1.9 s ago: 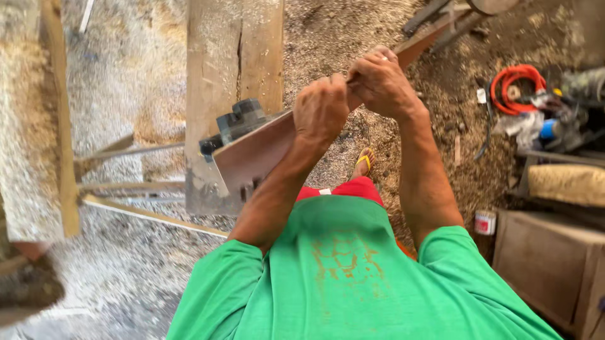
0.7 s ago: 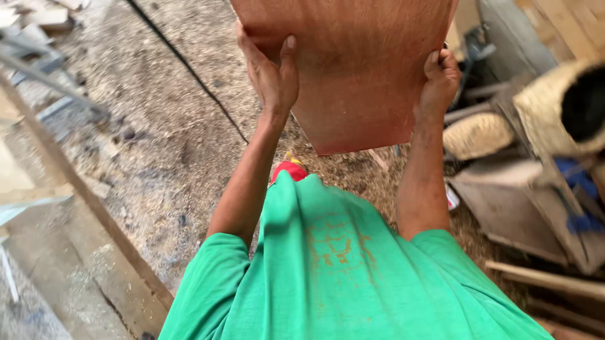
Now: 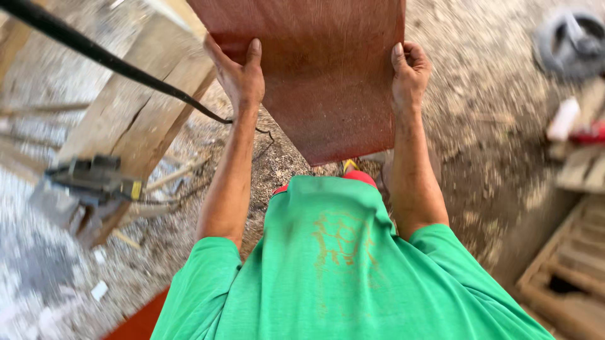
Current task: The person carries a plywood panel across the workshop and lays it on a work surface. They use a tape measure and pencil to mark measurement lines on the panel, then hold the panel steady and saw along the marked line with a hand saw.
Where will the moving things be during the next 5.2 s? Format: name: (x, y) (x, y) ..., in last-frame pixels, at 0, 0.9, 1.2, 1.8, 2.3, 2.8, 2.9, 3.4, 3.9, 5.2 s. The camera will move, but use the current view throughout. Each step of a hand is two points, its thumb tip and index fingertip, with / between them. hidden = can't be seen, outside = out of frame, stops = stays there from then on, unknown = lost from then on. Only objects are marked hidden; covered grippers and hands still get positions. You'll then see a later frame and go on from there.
reddish plywood panel: (326, 61) (248, 17) (246, 12) outside outside (189, 86) (172, 105) (101, 115) (24, 121) (40, 69)
dark electric planer: (93, 183) (93, 183) (93, 183) (93, 183) (93, 183) (93, 183) (93, 183) (93, 183) (80, 186) (63, 228)
left hand: (256, 43)/(206, 31) (207, 32)/(167, 47) (211, 34)/(175, 50) (226, 36)/(199, 50) (208, 68)/(209, 74) (180, 144)/(173, 153) (163, 155)/(151, 163) (106, 160)/(85, 174) (93, 176)/(80, 199) (57, 149)/(73, 138)
right hand: (399, 46)/(396, 46) outside outside outside outside (221, 38)/(231, 48) (197, 51)/(207, 60) (109, 50)/(135, 60) (9, 61)/(42, 65) (64, 88)/(71, 84)

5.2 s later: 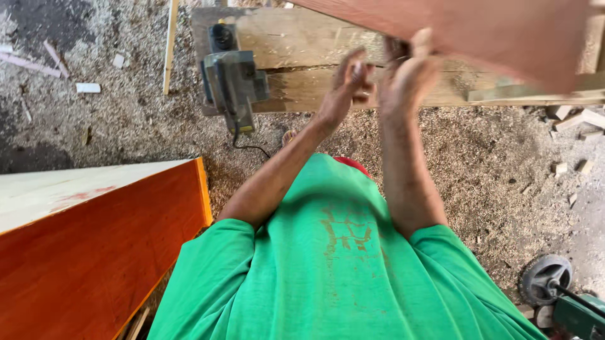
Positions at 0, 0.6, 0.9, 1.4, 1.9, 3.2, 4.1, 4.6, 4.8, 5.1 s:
reddish plywood panel: (473, 28) (420, 83) (393, 66) (354, 63) (350, 85) (418, 111) (418, 111) hidden hidden hidden
left hand: (362, 68)/(364, 58) (353, 57)/(346, 64) (318, 32)/(319, 33) (326, 85)/(325, 77) (325, 116)/(310, 104) (564, 203)/(555, 199) outside outside outside outside
right hand: (431, 35)/(426, 27) (439, 128)/(424, 119) (454, 130)/(443, 113) (344, 125)/(352, 118) (336, 139)/(332, 142) (562, 208)/(558, 209) outside outside outside outside

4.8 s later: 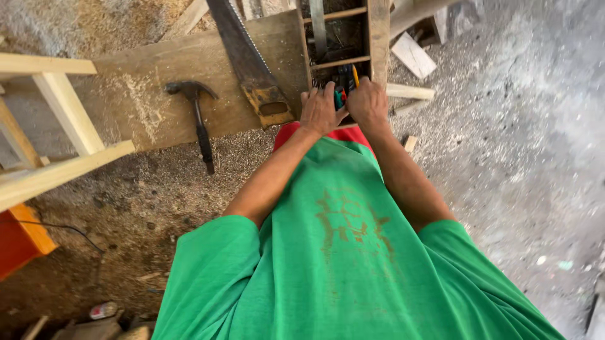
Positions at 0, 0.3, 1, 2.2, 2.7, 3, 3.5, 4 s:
teal tape measure with yellow blade: (338, 97) (314, 90) (185, 156) (135, 160) (134, 156) (132, 159) stops
orange pencil: (355, 76) (331, 55) (171, 105) (84, 64) (83, 62) (83, 67) (83, 80) (104, 121)
left hand: (352, 107)/(333, 85) (318, 85)/(312, 79) (194, 140)/(195, 153) (134, 150)/(133, 164) (135, 147)/(134, 161) (131, 149)/(128, 164) stops
right hand: (356, 86)/(360, 85) (337, 67)/(342, 64) (174, 110)/(186, 112) (83, 81)/(92, 78) (83, 78)/(91, 77) (80, 83)/(91, 81) (85, 93)/(96, 96) (110, 130)/(124, 132)

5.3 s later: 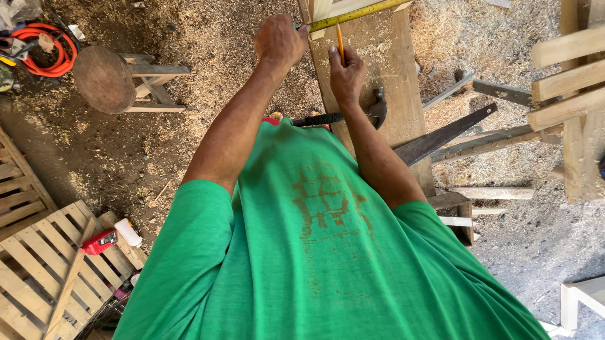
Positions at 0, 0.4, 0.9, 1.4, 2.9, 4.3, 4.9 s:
teal tape measure with yellow blade: (297, 29) (297, 30) (296, 29) (297, 28) (292, 36) (289, 42) (282, 36)
orange pencil: (340, 43) (343, 43) (332, 58) (340, 53) (328, 60) (330, 52) (321, 62)
left hand: (308, 28)/(287, 33) (309, 27)/(290, 29) (307, 27)/(286, 31) (307, 27)/(285, 31) (306, 23)/(284, 28) (307, 21)/(288, 29) (297, 36)/(281, 38)
right hand: (333, 45)/(330, 52) (331, 46)/(327, 54) (327, 49)/(329, 45) (334, 43)/(335, 44) (320, 53)/(323, 50) (324, 44)/(326, 41) (313, 53)/(314, 53)

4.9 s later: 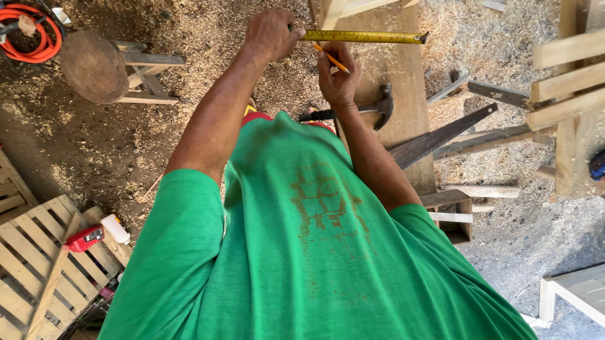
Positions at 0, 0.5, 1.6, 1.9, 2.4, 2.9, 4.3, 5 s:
teal tape measure with yellow blade: (289, 31) outside outside outside outside outside outside outside
orange pencil: (332, 59) (301, 39) outside outside outside outside outside outside
left hand: (305, 33)/(288, 33) (271, 6)/(256, 2) outside outside outside outside outside outside
right hand: (324, 51)/(326, 50) (290, 30)/(287, 39) outside outside outside outside outside outside

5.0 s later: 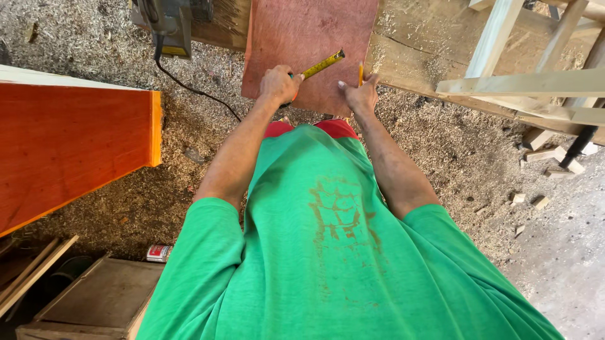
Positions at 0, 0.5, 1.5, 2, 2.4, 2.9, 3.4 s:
reddish plywood panel: (307, 40) (324, 41) (322, 15) (320, 18) (302, 26) (315, 20) (315, 20)
teal tape measure with yellow blade: (289, 81) (315, 74) (305, 59) (308, 56) (299, 64) (337, 58) (350, 52)
orange pencil: (361, 75) (358, 100) (362, 57) (362, 61) (329, 83) (385, 39) (429, 20)
left hand: (306, 74)/(294, 74) (335, 70)/(322, 70) (322, 49)/(309, 55) (326, 45)/(313, 50) (317, 54)/(304, 59) (358, 48)/(339, 55) (365, 37)/(349, 42)
right hand: (339, 81)/(364, 75) (341, 94)/(340, 107) (342, 54)/(349, 61) (338, 62)/(345, 67) (314, 87)/(316, 100) (358, 34)/(358, 44) (409, 16)/(405, 26)

